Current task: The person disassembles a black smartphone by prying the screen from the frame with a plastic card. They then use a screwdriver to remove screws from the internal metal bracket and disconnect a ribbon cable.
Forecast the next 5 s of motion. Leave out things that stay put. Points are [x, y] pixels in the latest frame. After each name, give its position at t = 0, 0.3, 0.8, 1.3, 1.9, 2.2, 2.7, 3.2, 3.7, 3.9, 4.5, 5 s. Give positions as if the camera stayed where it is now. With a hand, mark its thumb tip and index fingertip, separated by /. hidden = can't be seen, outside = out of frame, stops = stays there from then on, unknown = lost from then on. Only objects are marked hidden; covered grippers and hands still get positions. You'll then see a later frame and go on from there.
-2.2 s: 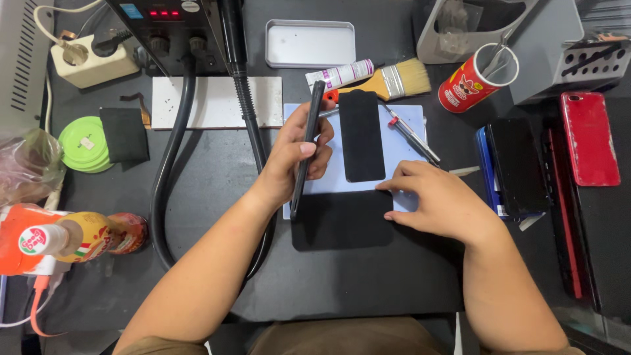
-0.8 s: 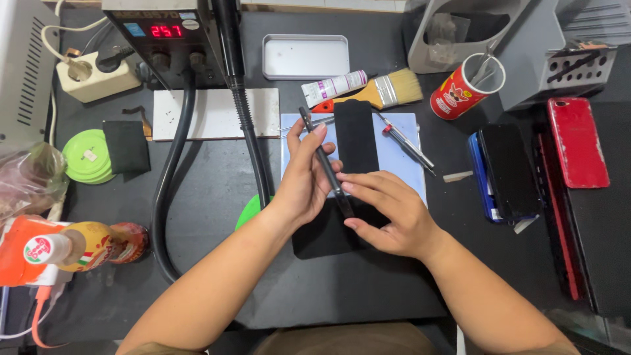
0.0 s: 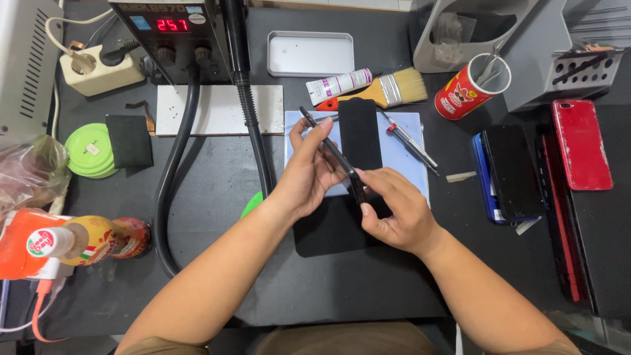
black smartphone: [334, 156] [328, 153] [319, 148] [297, 138] [309, 137] [341, 143] [354, 164] [369, 173] [370, 170] [369, 171] [369, 173] [366, 175]
thin black plastic prying sheet: [360, 136] [360, 136] [361, 138] [366, 192] [434, 205] [412, 174] [432, 145] [523, 129] [534, 154] [518, 159] [507, 163] [481, 166]
black rounded rubber pad: [340, 227] [340, 227] [340, 227] [340, 227] [348, 189] [377, 210] stops
left hand: [326, 122]/[315, 115] [328, 129]/[308, 111] [312, 121]/[301, 110] [270, 105]/[284, 113] [291, 110]/[300, 116] [323, 126]/[300, 120] [359, 188]/[362, 118] [384, 202]/[375, 138] [376, 197]/[370, 139] [374, 197]/[370, 140] [371, 196]/[373, 142] [369, 198]/[374, 145]
right hand: [361, 204]/[362, 172] [364, 171]/[395, 135] [376, 163]/[386, 147] [373, 226]/[357, 214] [390, 219]/[392, 202] [377, 182]/[381, 172] [410, 161]/[406, 153] [437, 161]/[439, 149] [441, 176]/[455, 158] [436, 177]/[454, 158] [421, 171]/[430, 159] [410, 159]/[419, 150]

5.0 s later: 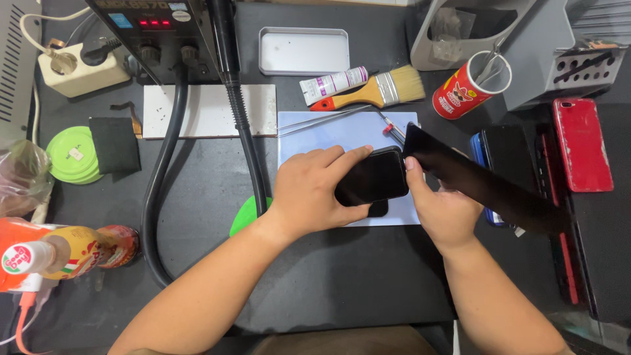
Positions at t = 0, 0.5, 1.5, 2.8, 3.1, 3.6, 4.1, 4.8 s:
black smartphone: [363, 179] [364, 180] [351, 189] [349, 193] stops
thin black plastic prying sheet: [485, 180] [485, 180] [431, 159] [406, 159] [410, 151] [407, 150] [407, 133] [398, 132]
left hand: [366, 203]/[371, 148] [363, 205]/[369, 152] [355, 218]/[353, 168] [351, 222]/[343, 149] [351, 221]/[343, 148] [351, 223]/[345, 148] [350, 224]/[345, 148] [348, 225]/[347, 133]
right hand: [408, 161]/[417, 152] [406, 163]/[412, 156] [387, 167]/[391, 161] [386, 170]/[386, 167] [385, 171]/[384, 168] [380, 171]/[382, 166] [380, 173]/[377, 166] [373, 174]/[371, 160]

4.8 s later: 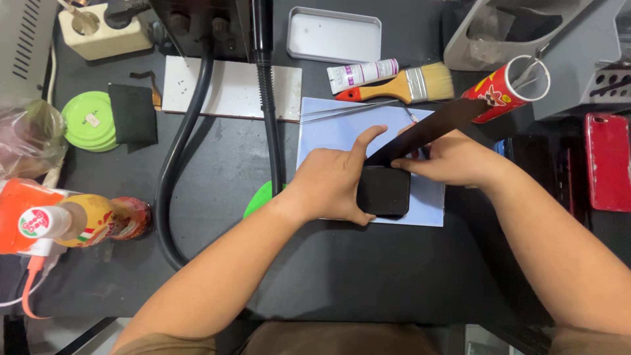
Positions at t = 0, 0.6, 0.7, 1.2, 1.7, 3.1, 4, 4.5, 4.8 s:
black smartphone: [373, 190] [374, 190] [376, 191] [376, 191] [382, 182] [348, 154] [348, 150] [360, 160] [370, 169]
thin black plastic prying sheet: [429, 130] [421, 119] [426, 122] [428, 116] [463, 149] [417, 241] [402, 250] [490, 199] [491, 172]
left hand: [369, 219]/[381, 126] [371, 218]/[383, 121] [370, 218]/[386, 122] [368, 211]/[395, 128] [362, 202]/[418, 154] [353, 144]/[314, 115] [342, 131]/[310, 108] [377, 159]/[332, 101] [389, 180]/[361, 114]
right hand: [398, 170]/[396, 156] [395, 166]/[391, 148] [396, 167]/[392, 151] [396, 167]/[389, 161] [395, 175]/[396, 163] [384, 193]/[391, 180] [388, 194]/[392, 182] [415, 169]/[420, 167] [413, 156]/[415, 150]

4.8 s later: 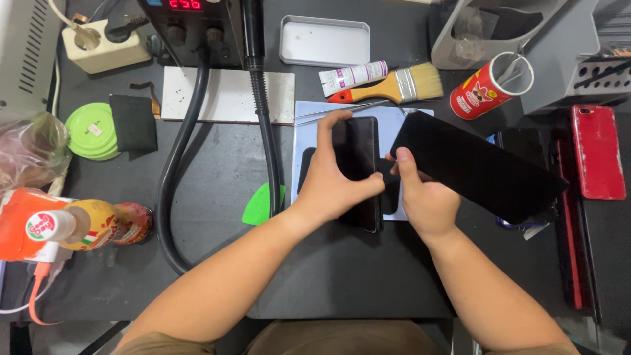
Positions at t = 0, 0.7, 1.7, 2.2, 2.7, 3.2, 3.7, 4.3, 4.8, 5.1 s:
black smartphone: [359, 168] [363, 176] [356, 173] [356, 173] [352, 177] [352, 176] [343, 170] [338, 162] [338, 160] [332, 145]
thin black plastic prying sheet: [477, 166] [470, 160] [433, 153] [432, 131] [419, 100] [412, 88] [423, 73] [399, 91] [348, 42] [348, 42]
left hand: [378, 177]/[348, 114] [384, 184]/[353, 119] [381, 182]/[345, 119] [377, 184]/[346, 124] [374, 188]/[339, 121] [374, 190]/[334, 120] [359, 173]/[340, 106] [348, 155]/[318, 107] [340, 154]/[323, 100] [327, 141]/[297, 89]
right hand: [402, 154]/[404, 148] [398, 152]/[406, 141] [378, 145]/[384, 138] [378, 131]/[384, 126] [378, 136]/[384, 130] [380, 136]/[379, 129] [413, 120]/[410, 122] [434, 99]/[439, 80] [393, 21]/outside [370, 157]/[367, 121]

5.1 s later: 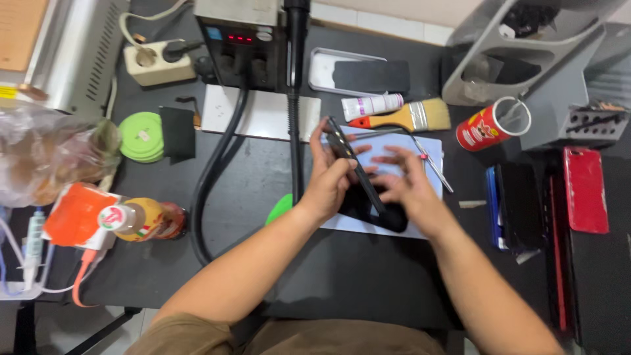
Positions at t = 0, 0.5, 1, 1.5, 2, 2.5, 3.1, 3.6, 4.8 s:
black smartphone: [355, 168] [361, 171] [358, 161] [353, 158] [353, 154] [355, 149] [356, 158] [342, 156] [340, 147]
black phone back cover: hidden hidden [376, 159] [398, 158] [400, 155] [403, 146] [406, 155] [410, 168] [417, 170]
left hand: [351, 164]/[328, 117] [362, 169]/[341, 114] [351, 154]/[356, 123] [336, 151]/[364, 141] [344, 140]/[358, 128] [366, 152]/[362, 126] [371, 165]/[364, 139] [344, 148]/[358, 132] [327, 128]/[363, 126]
right hand: [388, 180]/[387, 149] [370, 212]/[366, 179] [378, 201]/[378, 172] [415, 202]/[395, 171] [402, 188]/[393, 166] [397, 181]/[416, 150] [387, 185]/[417, 153] [418, 179]/[407, 160] [422, 169]/[407, 151]

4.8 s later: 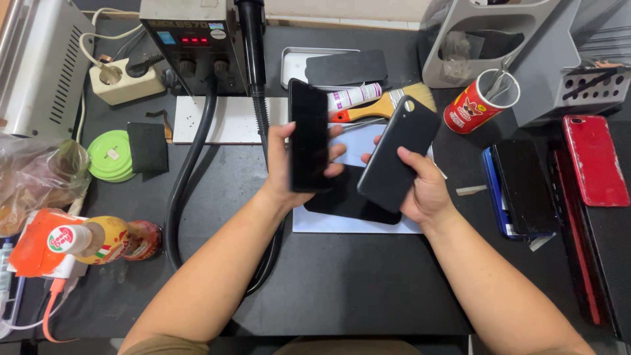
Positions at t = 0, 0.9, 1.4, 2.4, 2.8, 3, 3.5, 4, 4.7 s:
black smartphone: [309, 137] [317, 137] [330, 145] [341, 158] [336, 153] [335, 153] [340, 145] [360, 143] [354, 187]
black phone back cover: [398, 154] [399, 154] [414, 158] [477, 121] [509, 165] [471, 176] [457, 177] stops
left hand: [289, 117]/[331, 112] [283, 110]/[346, 102] [332, 130]/[336, 121] [348, 149]/[339, 125] [339, 146]/[331, 125] [337, 146]/[329, 123] [327, 134]/[335, 116] [351, 158]/[359, 123] [345, 217]/[356, 163]
right hand: [404, 151]/[386, 136] [405, 150]/[394, 129] [458, 131]/[408, 115] [492, 124]/[506, 108] [530, 161]/[536, 150] [485, 170]/[489, 156] [438, 182]/[467, 141] [363, 190]/[378, 131] [371, 216]/[363, 167]

